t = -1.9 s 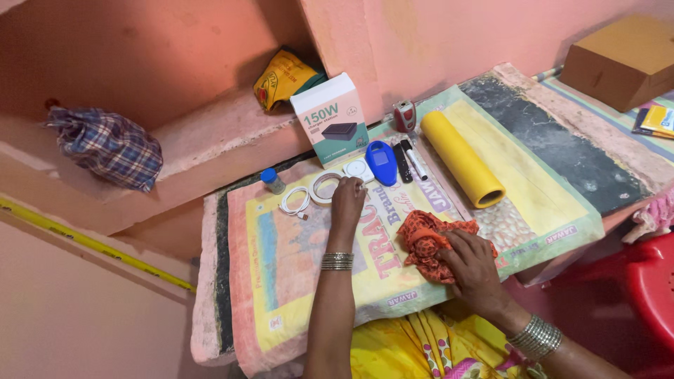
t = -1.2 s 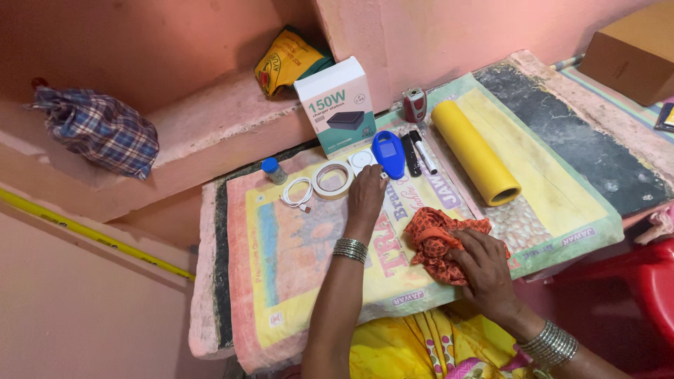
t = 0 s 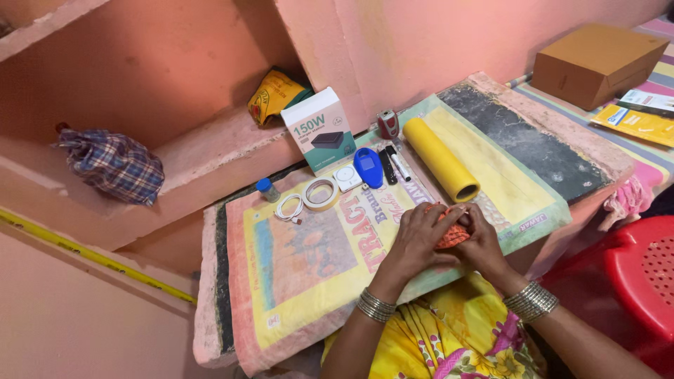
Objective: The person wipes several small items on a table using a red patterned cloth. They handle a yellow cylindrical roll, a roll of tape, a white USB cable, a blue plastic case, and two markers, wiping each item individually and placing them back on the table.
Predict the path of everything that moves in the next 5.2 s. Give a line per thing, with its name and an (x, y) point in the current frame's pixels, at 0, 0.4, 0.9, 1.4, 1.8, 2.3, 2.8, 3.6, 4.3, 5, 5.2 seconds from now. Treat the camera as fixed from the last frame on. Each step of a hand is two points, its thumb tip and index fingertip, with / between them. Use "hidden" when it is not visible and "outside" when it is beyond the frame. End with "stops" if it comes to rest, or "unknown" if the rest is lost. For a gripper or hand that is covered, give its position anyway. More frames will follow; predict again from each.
red patterned cloth: (451, 232) (448, 221) (443, 216) (398, 123) (430, 117) (453, 154) (441, 201) (401, 148) (413, 192) (368, 158) (384, 181)
left hand: (454, 262)/(458, 209) (439, 231)/(441, 213) (449, 223)/(436, 215) (396, 141)/(386, 120) (424, 126)/(425, 114) (449, 166)/(446, 156) (442, 210)/(438, 190) (396, 157)/(398, 147) (403, 207)/(413, 191) (362, 174)/(364, 158) (380, 199)/(381, 181)
right hand: (452, 240)/(452, 206) (454, 225)/(455, 204) (459, 211)/(455, 191) (450, 217)/(449, 196) (450, 218)/(449, 195) (449, 221)/(448, 198) (449, 224)/(449, 207) (452, 222)/(448, 201) stops

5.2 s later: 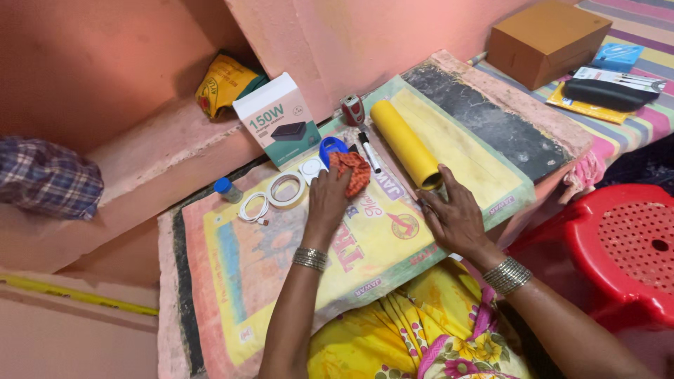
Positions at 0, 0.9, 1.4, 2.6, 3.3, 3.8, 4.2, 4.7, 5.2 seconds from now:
red patterned cloth: (353, 172) (303, 178) (254, 198) (234, 239) (219, 240) (223, 263) (251, 277) (226, 277) (203, 267)
yellow cylindrical roll: (406, 144) (406, 144) (406, 144) (384, 172) (291, 211) (169, 324) (131, 354) outside (145, 307)
left hand: (349, 191)/(349, 172) (295, 199)/(304, 176) (256, 213)/(246, 192) (248, 219)/(243, 234) (226, 247)/(212, 247) (202, 259)/(198, 246) (244, 260)/(250, 244) (212, 257)/(214, 258) (214, 254)/(205, 258)
right hand: (426, 210)/(422, 192) (428, 211)/(423, 194) (427, 212)/(421, 194) (419, 191)/(438, 158) (351, 229)/(358, 189) (272, 287)/(259, 243) (248, 283)/(243, 246) (260, 295)/(251, 255) (237, 264)/(226, 243)

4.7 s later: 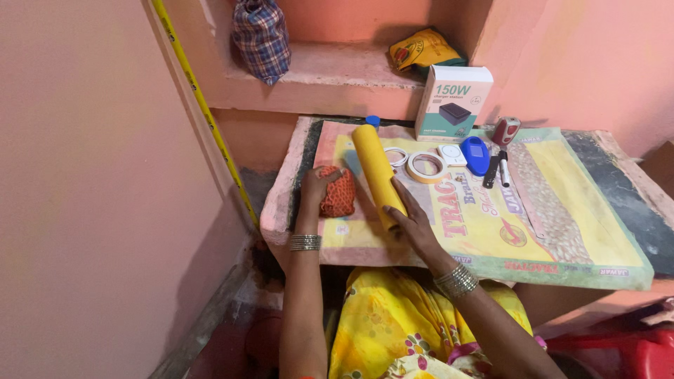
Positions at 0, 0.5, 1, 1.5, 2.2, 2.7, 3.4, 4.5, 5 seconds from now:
red patterned cloth: (337, 193) (339, 171) (343, 165) (348, 179) (367, 169) (379, 177) (349, 194) (348, 191) (346, 198)
yellow cylindrical roll: (378, 177) (365, 151) (375, 145) (370, 145) (370, 145) (370, 145) (370, 145) (370, 145) (364, 150)
roll of tape: (427, 166) (427, 166) (427, 166) (423, 171) (401, 171) (418, 179) hidden (438, 201) (404, 158)
left hand: (341, 170)/(335, 174) (355, 166)/(343, 165) (361, 173)/(352, 167) (362, 179)/(351, 175) (375, 156)/(361, 153) (374, 154)/(376, 152) (359, 181)/(344, 173) (365, 175)/(344, 175) (362, 186)/(347, 178)
right hand: (388, 210)/(393, 180) (357, 187)/(358, 167) (364, 173)/(370, 156) (413, 187)/(421, 185) (397, 191)/(402, 179) (427, 205)/(422, 195) (414, 190)/(414, 174) (442, 192)/(447, 179) (416, 157)/(421, 152)

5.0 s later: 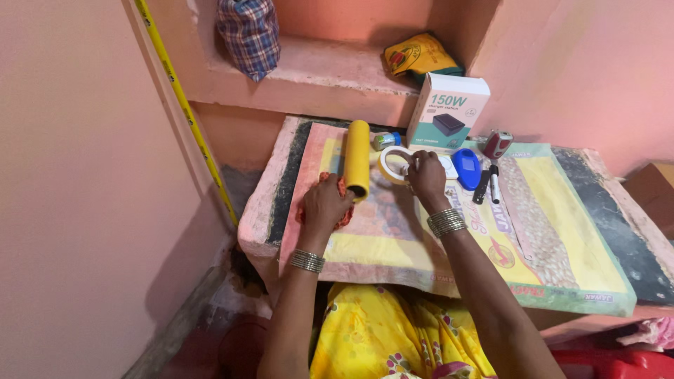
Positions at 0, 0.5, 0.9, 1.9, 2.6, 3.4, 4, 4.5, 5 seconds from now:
yellow cylindrical roll: (357, 160) (354, 153) (364, 154) (350, 148) (352, 151) (362, 155) stops
roll of tape: (397, 164) (377, 168) (378, 159) (383, 165) (380, 162) (386, 157) (381, 160) stops
white square charger: (448, 166) (448, 166) (448, 166) (448, 166) (448, 166) (448, 166) (436, 163) (432, 164) (428, 152)
small jar with blue lid: (386, 140) (386, 140) (386, 140) (386, 134) (403, 134) stops
left hand: (352, 194)/(337, 184) (342, 185)/(328, 183) (354, 192)/(340, 183) (343, 180)/(329, 174) stops
right hand: (410, 164)/(415, 159) (382, 185)/(384, 181) (379, 176)/(382, 179) (391, 139)/(386, 128) (374, 176)/(378, 171) (402, 166)/(398, 153) (437, 170)/(441, 170) (425, 173)/(441, 157) (422, 163)/(429, 149)

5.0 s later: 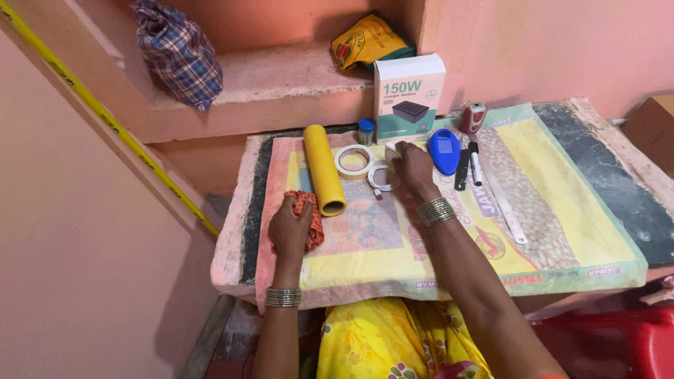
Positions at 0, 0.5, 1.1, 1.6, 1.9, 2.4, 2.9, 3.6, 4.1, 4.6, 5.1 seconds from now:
red patterned cloth: (305, 219) (297, 199) (291, 200) (296, 214) (295, 221) (297, 222) (297, 221) (288, 220) (281, 216) stops
coiled white USB cable: (380, 179) (380, 179) (380, 179) (380, 179) (380, 179) (380, 179) (380, 179) (380, 179) (380, 179) (367, 197) (340, 196)
white square charger: (393, 149) (303, 214) (304, 216) (377, 152) (390, 153) (383, 159) stops
tiny metal piece: (424, 187) (424, 187) (424, 187) (424, 187) hidden hidden hidden (324, 222) hidden hidden hidden
left hand: (311, 202)/(294, 200) (284, 197)/(292, 193) (274, 197)/(284, 192) (280, 197)/(285, 196) (282, 201)/(286, 198) (285, 200)/(288, 199) (286, 200)/(288, 198) (269, 201)/(273, 206) (259, 203)/(264, 208) stops
right hand: (393, 159)/(397, 143) (312, 237)/(298, 215) (313, 236)/(301, 210) (380, 150)/(385, 136) (395, 155)/(398, 143) (395, 165)/(398, 153) (399, 160)/(397, 151) (330, 228)/(326, 223) (371, 173)/(376, 169) (379, 190)/(381, 183) (414, 150)/(418, 142)

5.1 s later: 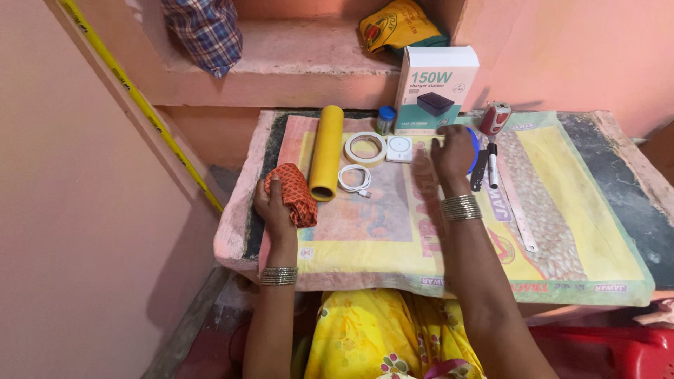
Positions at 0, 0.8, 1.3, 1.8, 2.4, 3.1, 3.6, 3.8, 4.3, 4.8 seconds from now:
blue oval plastic case: (470, 148) (417, 152) (424, 150) stops
flat black stick: (479, 171) (479, 171) (479, 171) (479, 171) (479, 171) (479, 171) (479, 171) (472, 166) (455, 156) (442, 159)
right hand: (434, 141)/(439, 133) (412, 152)/(433, 142) (415, 153)/(438, 139) (423, 153)/(441, 141) (429, 191)/(434, 186) (346, 164)/(347, 157) (427, 164)/(438, 147) (472, 167)/(474, 169) (476, 148)/(478, 131) (454, 164)/(455, 156)

